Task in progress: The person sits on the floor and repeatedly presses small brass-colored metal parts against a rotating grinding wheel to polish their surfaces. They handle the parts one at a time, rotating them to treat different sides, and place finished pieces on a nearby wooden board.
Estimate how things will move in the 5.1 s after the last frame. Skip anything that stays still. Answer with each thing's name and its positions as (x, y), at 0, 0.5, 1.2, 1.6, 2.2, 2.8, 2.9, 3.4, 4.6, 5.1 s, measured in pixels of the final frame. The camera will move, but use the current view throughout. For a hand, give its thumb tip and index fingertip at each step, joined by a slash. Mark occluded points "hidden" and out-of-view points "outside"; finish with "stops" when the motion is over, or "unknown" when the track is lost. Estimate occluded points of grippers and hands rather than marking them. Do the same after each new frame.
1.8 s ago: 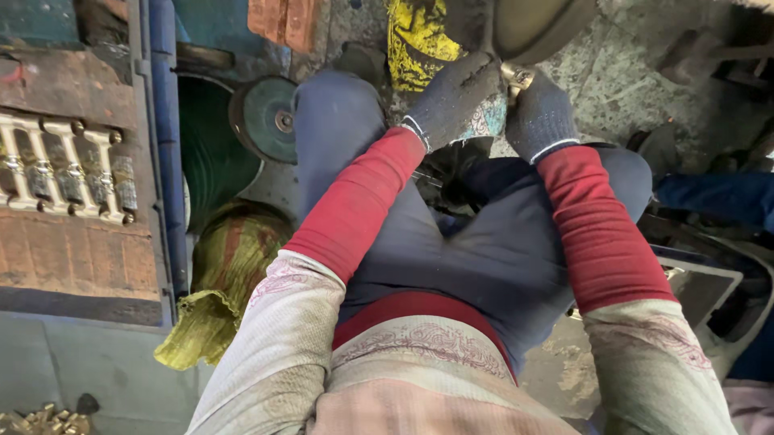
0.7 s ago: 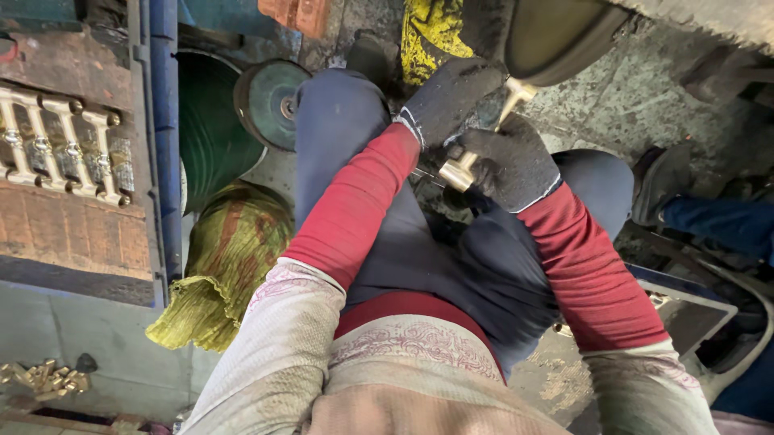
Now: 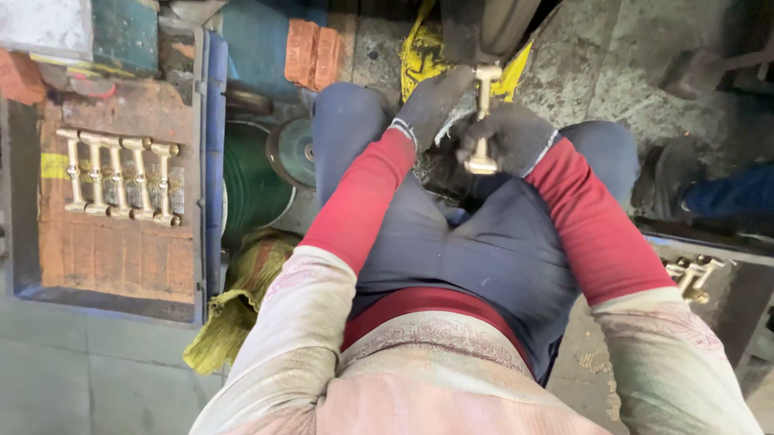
brass handle-shaped fitting: (484, 118) (495, 131) (501, 87) (503, 93) (483, 127) (469, 136) (467, 133) (462, 121) (482, 100) (468, 128)
worn blue-white cloth pad: (455, 118) (459, 135) (478, 126) (478, 126) (475, 131) (465, 121) (461, 120) (458, 97) (463, 127) (455, 127)
left hand: (464, 77)/(477, 94) (479, 100)/(486, 90) (479, 93)/(487, 94) (480, 87)/(481, 98) (480, 94)/(478, 98) (476, 109)/(478, 89) (474, 101)/(478, 92) (460, 95)/(466, 81) (463, 92)/(466, 96) (462, 93)/(458, 101)
right hand: (473, 131)/(470, 128) (485, 143)/(475, 134) (498, 97)/(505, 76) (493, 112)/(488, 96) (459, 147)/(465, 114) (465, 119)/(456, 122) (467, 111)/(458, 116) (461, 98)/(456, 100) (485, 121)/(478, 96) (443, 145)/(450, 127)

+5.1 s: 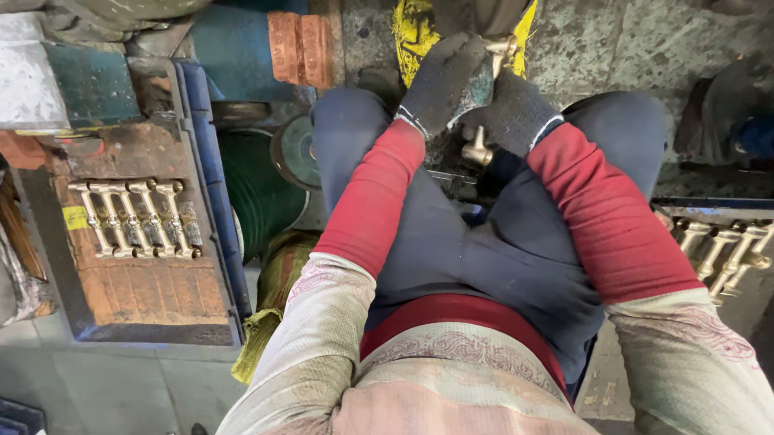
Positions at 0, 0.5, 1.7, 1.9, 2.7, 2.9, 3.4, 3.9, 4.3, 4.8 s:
brass handle-shaped fitting: (492, 91) (467, 95) (500, 64) (504, 57) (497, 58) (498, 64) (490, 96) (477, 112) (466, 98) (493, 104)
worn blue-white cloth pad: (476, 92) (450, 83) (463, 99) (475, 100) (478, 100) (479, 100) (472, 101) (464, 97) (437, 106) (458, 88)
left hand: (481, 50)/(478, 59) (461, 56)/(471, 42) (465, 48)/(487, 68) (475, 55)/(489, 68) (474, 57)/(481, 63) (474, 56)/(477, 58) (473, 56)/(478, 64) (475, 69)/(479, 62) (458, 68)/(463, 70) (469, 68)/(475, 58)
right hand: (464, 116)/(471, 92) (464, 71)/(462, 67) (509, 89)/(513, 64) (525, 58)/(525, 49) (505, 81)/(504, 67) (500, 101)/(504, 79) (468, 133)/(467, 107) (458, 138)/(447, 129) (449, 120)/(450, 103) (472, 122)/(476, 112)

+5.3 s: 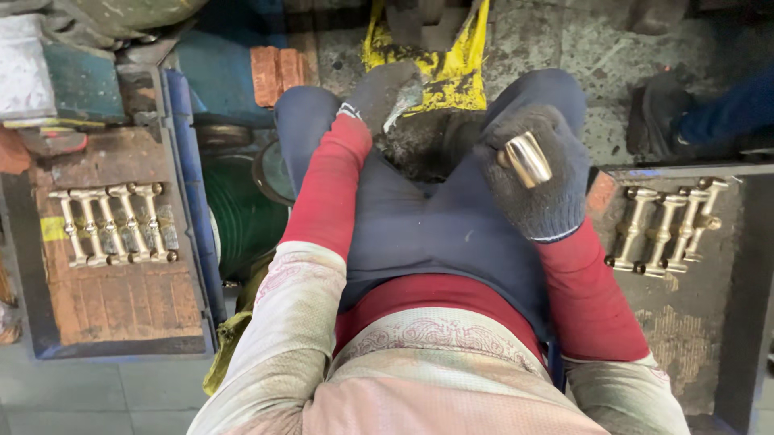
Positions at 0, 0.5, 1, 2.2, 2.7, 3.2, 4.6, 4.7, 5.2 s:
brass handle-shaped fitting: (525, 160) (559, 200) (646, 221) hidden hidden hidden hidden (643, 192) hidden
brass handle-shaped fitting: (154, 224) (154, 224) (154, 224) hidden (173, 156) (386, 27) (550, 37) (572, 47) (477, 30)
worn blue-white cloth pad: (403, 104) (397, 116) (404, 118) hidden hidden (407, 109) (450, 109) (466, 121) (438, 94)
reddish-brown polishing compound bar: (601, 193) (601, 193) (601, 193) hidden hidden (504, 32) (602, 165) (606, 171) (606, 171)
left hand: (407, 71)/(415, 81) (405, 95)/(413, 85) (414, 92)/(418, 92) unknown
right hand: (480, 149)/(498, 134) (519, 158)/(543, 144) (622, 227)/(658, 213) unknown

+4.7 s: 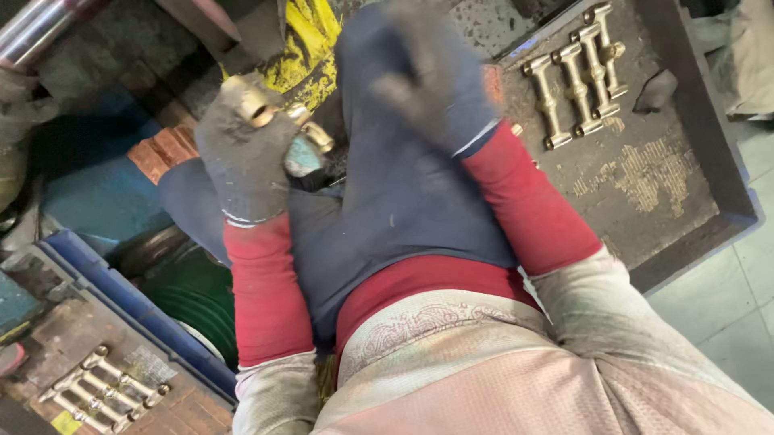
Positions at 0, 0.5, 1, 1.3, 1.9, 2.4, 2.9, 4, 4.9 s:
brass handle-shaped fitting: (281, 115) (195, 131) (214, 86) (225, 81) (223, 118) (224, 141) (210, 133) (199, 135) (228, 88)
worn blue-white cloth pad: (302, 157) (264, 139) (281, 118) (282, 117) (272, 122) (270, 124) (254, 126) (271, 134) (288, 117)
left hand: (295, 113)/(275, 96) (219, 90)/(250, 73) (248, 81)/(266, 77) (250, 84)/(267, 88) (239, 88)/(257, 91) (258, 103)/(255, 88) (253, 101)/(259, 103) (250, 95)/(257, 91) (258, 88)/(269, 85)
right hand: (388, 87)/(396, 22) (291, 121)/(242, 86) (301, 49)/(296, 30) (308, 77)/(304, 61) (296, 144)/(264, 99) (264, 158)/(250, 140) (240, 163)/(219, 147) (288, 99)/(271, 77) (313, 75)/(293, 50)

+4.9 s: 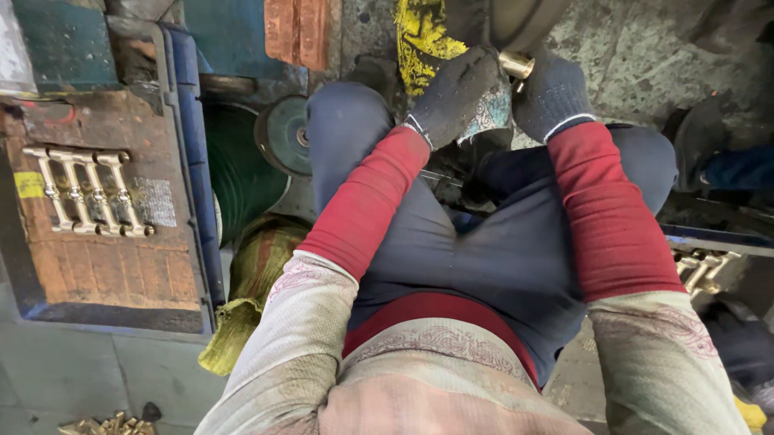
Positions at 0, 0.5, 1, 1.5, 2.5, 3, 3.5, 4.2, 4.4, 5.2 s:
brass handle-shaped fitting: (516, 69) (512, 84) (493, 104) (478, 114) (506, 68) (511, 54) (515, 84) (484, 102) (479, 96) (521, 110)
worn blue-white cloth pad: (490, 111) (487, 105) (476, 110) (466, 100) (471, 107) (484, 101) (489, 99) (465, 81) (460, 77) (480, 111)
left hand: (495, 70)/(498, 73) (491, 60)/(498, 65) (493, 72)/(494, 61) (482, 72)/(489, 57) (477, 62)/(485, 70) (486, 60)/(495, 63) (496, 60)/(494, 66) (483, 69)/(489, 48) (466, 74)/(479, 50) (513, 85)/(504, 69)
right hand: (521, 89)/(528, 57) (475, 130)/(486, 66) (461, 137)/(482, 78) (450, 134)/(444, 118) (510, 97)/(511, 80) (514, 84)/(528, 56) (495, 107)/(484, 74) (472, 120)/(461, 111) (463, 114)/(465, 95) (491, 150)/(501, 103)

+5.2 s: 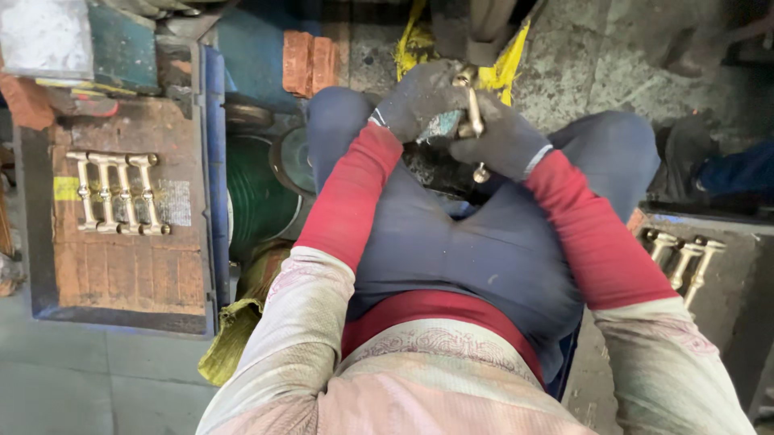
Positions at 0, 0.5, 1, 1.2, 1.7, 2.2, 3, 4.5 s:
brass handle-shaped fitting: (475, 118) (474, 79) (479, 88) (461, 112) (447, 119) (443, 106) (510, 148) (444, 108)
worn blue-white cloth pad: (443, 124) (449, 118) (456, 119) (451, 120) (443, 107) (442, 120) (442, 140) hidden
left hand: (466, 98)/(459, 89) (453, 86)/(468, 73) (464, 85)/(468, 86) (463, 79)/(468, 76) (457, 98)/(468, 80) (445, 78)/(451, 81) (468, 112)/(466, 125) (435, 119)/(441, 107)
right hand: (452, 151)/(457, 113) (487, 102)/(491, 79) (469, 120)/(472, 87) (440, 138)/(448, 93) (415, 133)/(420, 118) (437, 84)/(434, 91) (487, 162)/(492, 141) (440, 128)/(447, 121)

